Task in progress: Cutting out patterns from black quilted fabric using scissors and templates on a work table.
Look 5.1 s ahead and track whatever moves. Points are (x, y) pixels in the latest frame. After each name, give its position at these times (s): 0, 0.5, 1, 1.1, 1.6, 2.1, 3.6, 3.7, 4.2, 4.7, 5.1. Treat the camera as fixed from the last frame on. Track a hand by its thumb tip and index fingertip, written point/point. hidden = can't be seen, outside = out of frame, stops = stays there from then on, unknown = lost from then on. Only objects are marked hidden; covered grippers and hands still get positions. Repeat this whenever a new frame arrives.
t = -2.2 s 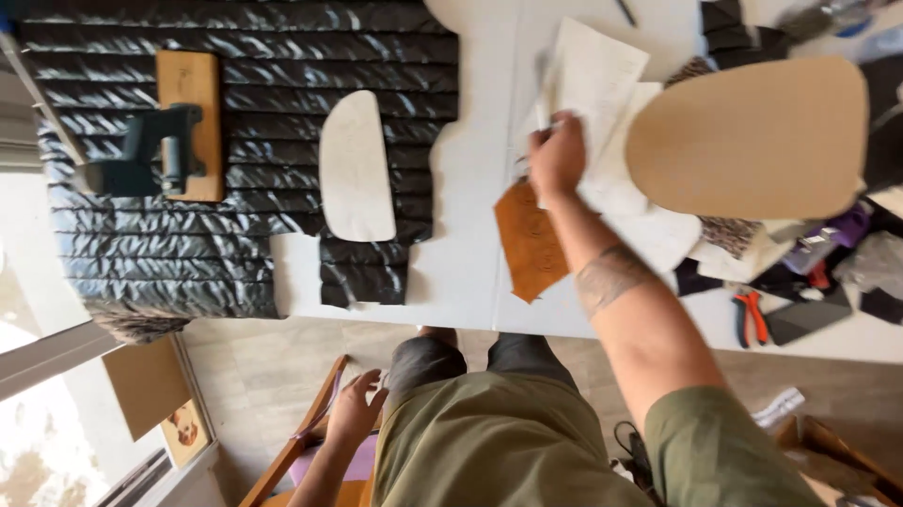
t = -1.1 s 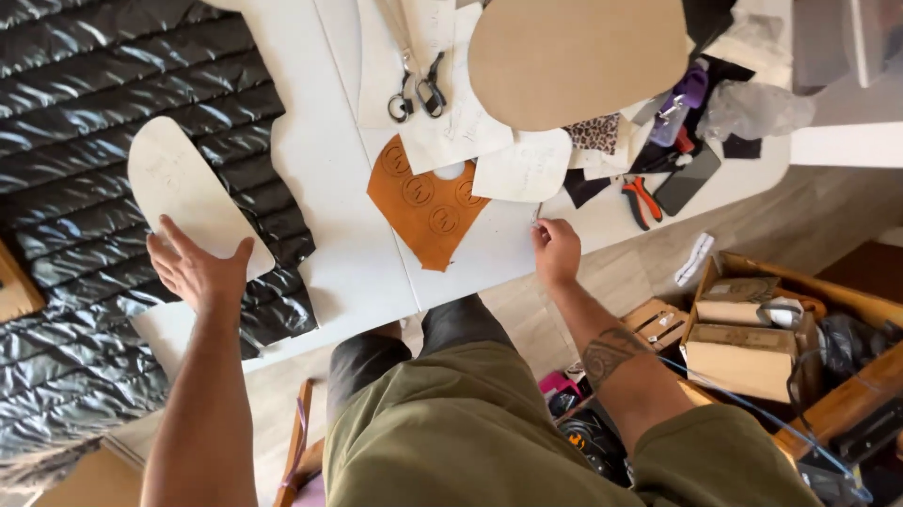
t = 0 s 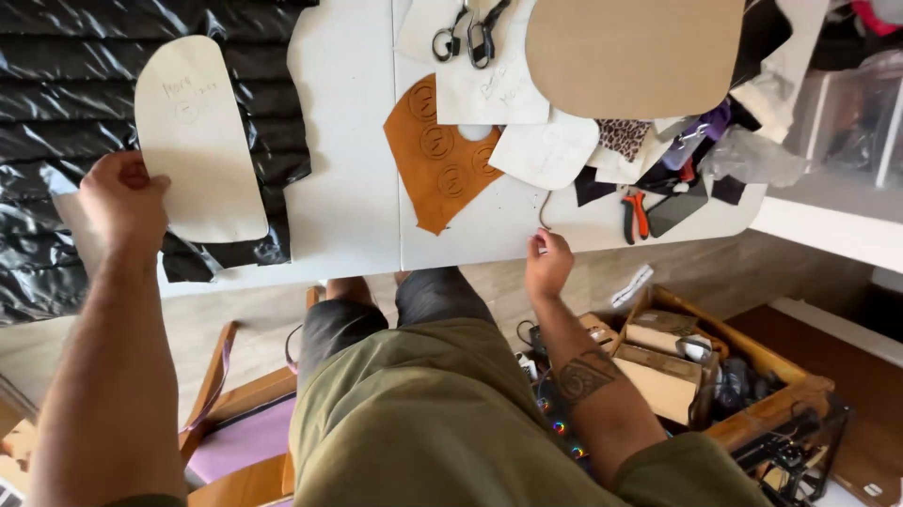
curved white paper template: (200, 144) (204, 144) (217, 144) (219, 144) (184, 158) (193, 148) stops
black quilted fabric: (113, 134) (113, 134) (113, 134) (113, 134) (113, 134) outside (2, 191) stops
left hand: (162, 180)/(152, 158) (172, 178)/(148, 153) (179, 175)/(154, 150) (180, 174)/(154, 148) (89, 214)/(53, 203) (187, 230)/(166, 221) (217, 239)/(200, 241) (217, 239)/(201, 242) (215, 243)/(198, 246) (205, 241)/(190, 233) (204, 241)/(192, 233)
right hand: (534, 236)/(538, 228) (538, 208)/(538, 205) (554, 205)/(554, 206) (547, 205)/(547, 206) (398, 201)/(397, 201) (214, 246)/(222, 248) (234, 237)/(239, 236) (234, 237)/(239, 236) (238, 238)/(238, 238) stops

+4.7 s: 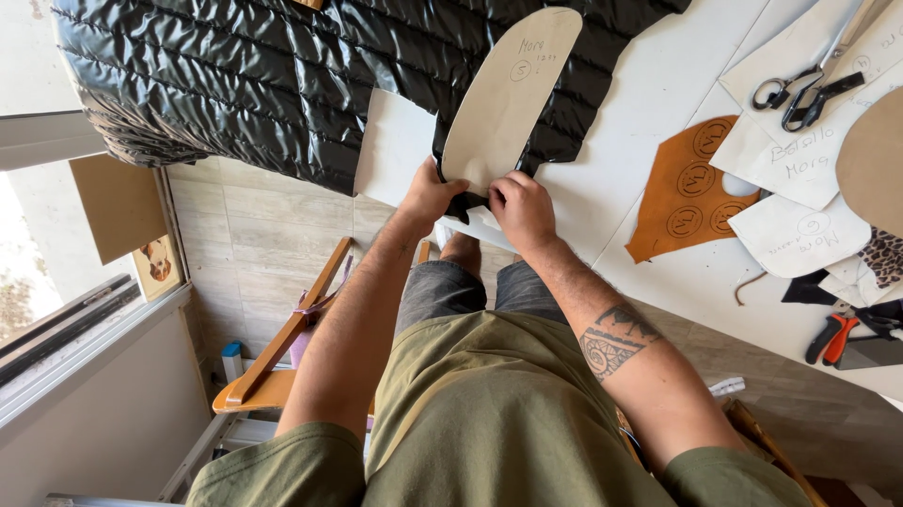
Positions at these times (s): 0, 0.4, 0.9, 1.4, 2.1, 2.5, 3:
black quilted fabric: (346, 68) (344, 71) (343, 66) (414, 42) (384, 12) stops
left hand: (476, 183)/(462, 169) (473, 182)/(463, 170) (476, 185)/(462, 171) (446, 193)/(432, 182) (409, 196)/(394, 189) (428, 107)/(415, 103) (434, 142)/(434, 138)
right hand: (492, 192)/(492, 189) (492, 191)/(492, 187) (483, 188)/(489, 183) (679, 269)/(683, 263) (748, 269)/(748, 269) (656, 166)/(655, 166) (592, 3)/(585, 9)

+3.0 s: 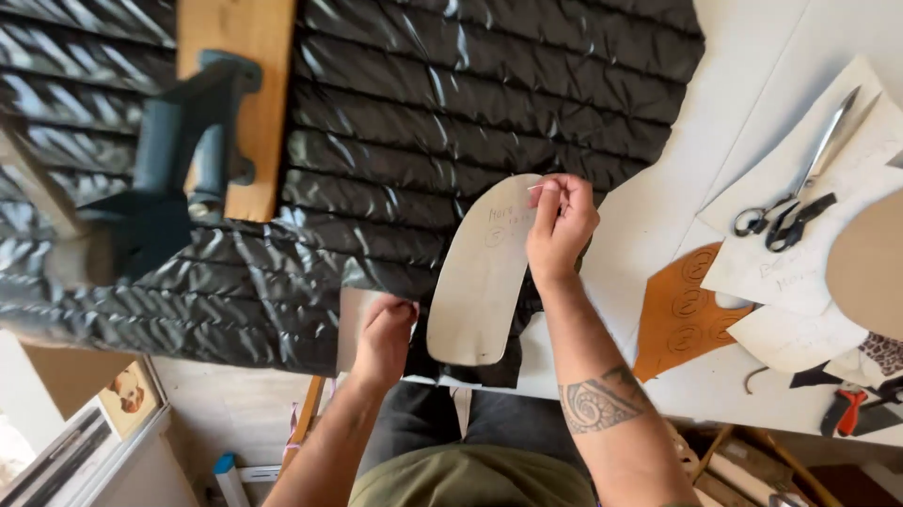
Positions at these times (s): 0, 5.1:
black quilted fabric: (346, 176) (369, 218)
left hand: (410, 317)/(410, 313) (453, 354)/(449, 341)

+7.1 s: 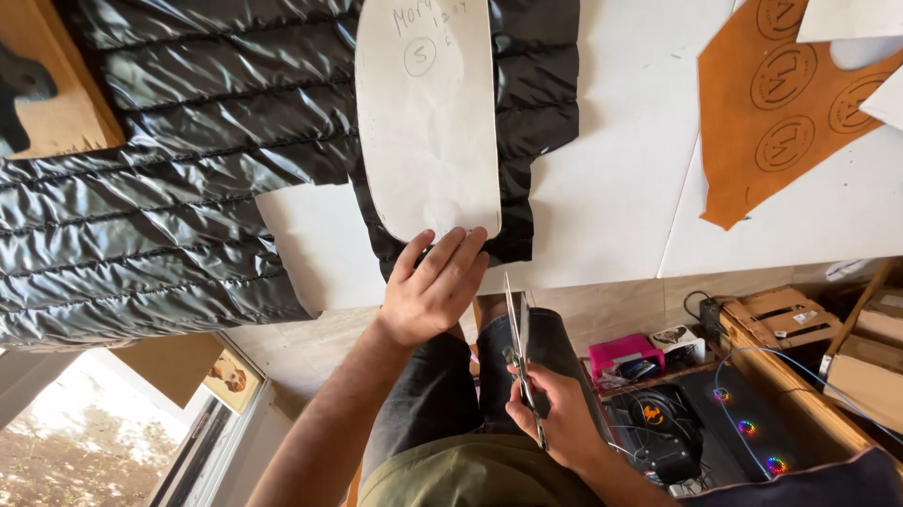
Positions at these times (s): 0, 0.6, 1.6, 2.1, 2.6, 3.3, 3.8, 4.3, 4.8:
large metal scissors: (521, 362) (515, 307) (519, 277) (520, 274) (519, 229) (523, 196) (519, 183) (526, 132) (530, 127)
curved white paper template: (427, 113) (430, 126) (429, 127) (430, 127) (427, 126) (429, 120) (430, 112) (428, 101) (431, 91)
black quilted fabric: (254, 141) (260, 153) (257, 152) (257, 149) (256, 147) (260, 140) (258, 131) (248, 120) (236, 96)
left hand: (479, 258)/(485, 261) (490, 265)/(494, 267) (482, 277)/(491, 272) (483, 276)/(490, 273) (489, 279)/(487, 272) (493, 279)/(486, 275) (481, 276)/(485, 277) stops
right hand: (508, 402)/(506, 376) (495, 339)/(500, 317) (498, 300)/(502, 286) (500, 305)/(501, 296) (495, 263)/(505, 263) (496, 250)/(506, 248) (493, 228)/(509, 238) (501, 174)/(509, 189) (499, 178)/(510, 189)

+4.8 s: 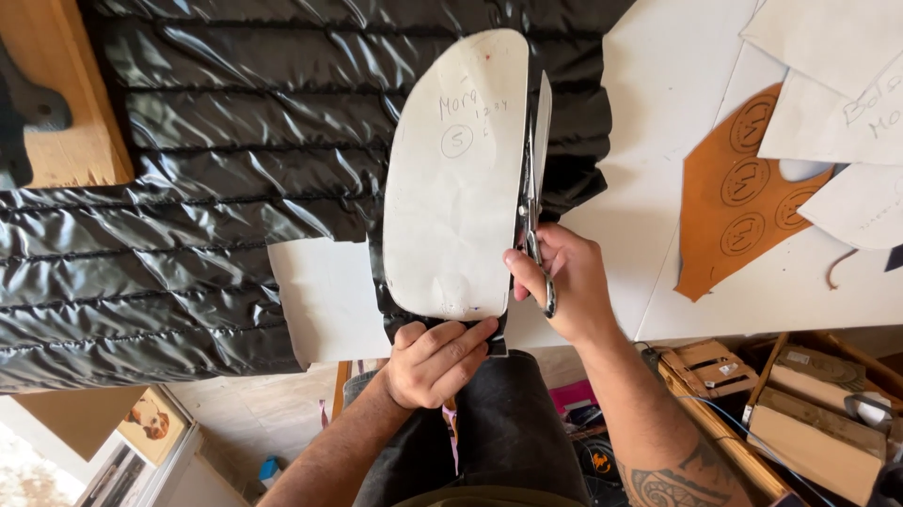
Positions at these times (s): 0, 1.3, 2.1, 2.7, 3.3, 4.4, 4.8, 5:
large metal scissors: (533, 208) (567, 260) (542, 153) (545, 149) (558, 138) (604, 94) (639, 62) (649, 50)
curved white paper template: (457, 176) (455, 194) (461, 196) (462, 195) (462, 191) (471, 186) stops
black quilted fabric: (275, 169) (284, 160) (294, 152) (291, 150) (290, 132) (329, 105) stops
left hand: (487, 348)/(486, 347) (442, 358)/(462, 357) (451, 356)/(470, 361) (457, 354)/(472, 359) (476, 347)/(483, 346) (469, 331)/(476, 333) stops
right hand: (503, 251)/(510, 261) (550, 307)/(542, 305) (508, 200)/(521, 213) (512, 199)/(520, 210) (535, 190)/(547, 201) (606, 147)/(605, 144) (681, 102)/(706, 85) (701, 74)/(740, 44)

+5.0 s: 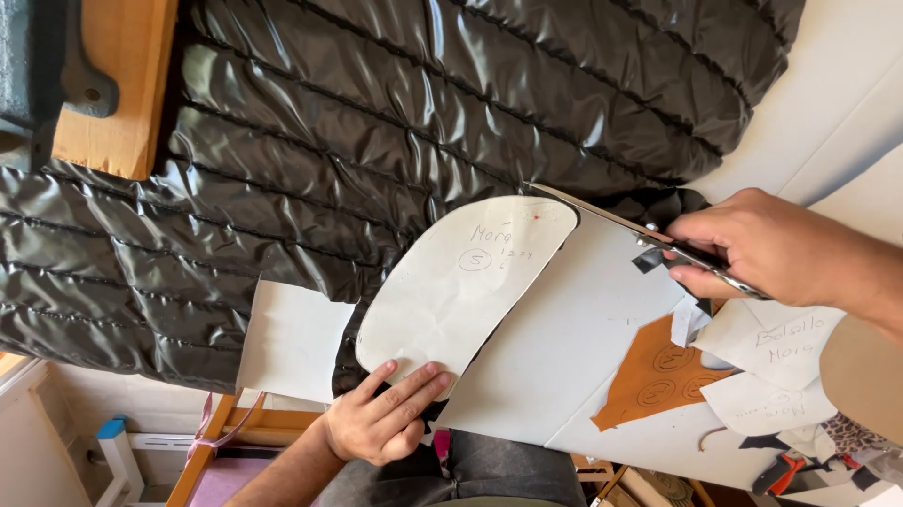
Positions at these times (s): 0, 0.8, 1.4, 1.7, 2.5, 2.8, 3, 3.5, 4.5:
large metal scissors: (646, 235) (614, 204) (633, 180) (597, 179) (554, 176) (567, 166) (525, 184) (486, 202) (439, 245)
curved white paper template: (463, 293) (460, 292) (465, 296) (463, 299) (460, 298) (461, 304) (460, 301) (451, 304) (426, 324)
black quilted fabric: (367, 169) (359, 139) (349, 133) (349, 135) (338, 152) (334, 149) (331, 154) (314, 168) (305, 200)
left hand: (413, 427)/(415, 426) (418, 437)/(420, 435) (419, 442)/(420, 435) (420, 442)/(418, 437) (417, 441)/(413, 434) (415, 441)/(408, 436) (415, 443)/(408, 436) (404, 450)/(402, 439) (392, 460)/(398, 444)
right hand: (677, 275)/(711, 269) (652, 246)/(676, 232) (698, 200)/(715, 187) (654, 204)/(663, 188) (621, 180)/(638, 151) (649, 158)/(659, 135) (603, 183)/(614, 145) (559, 189)/(559, 161) (495, 227)/(490, 194)

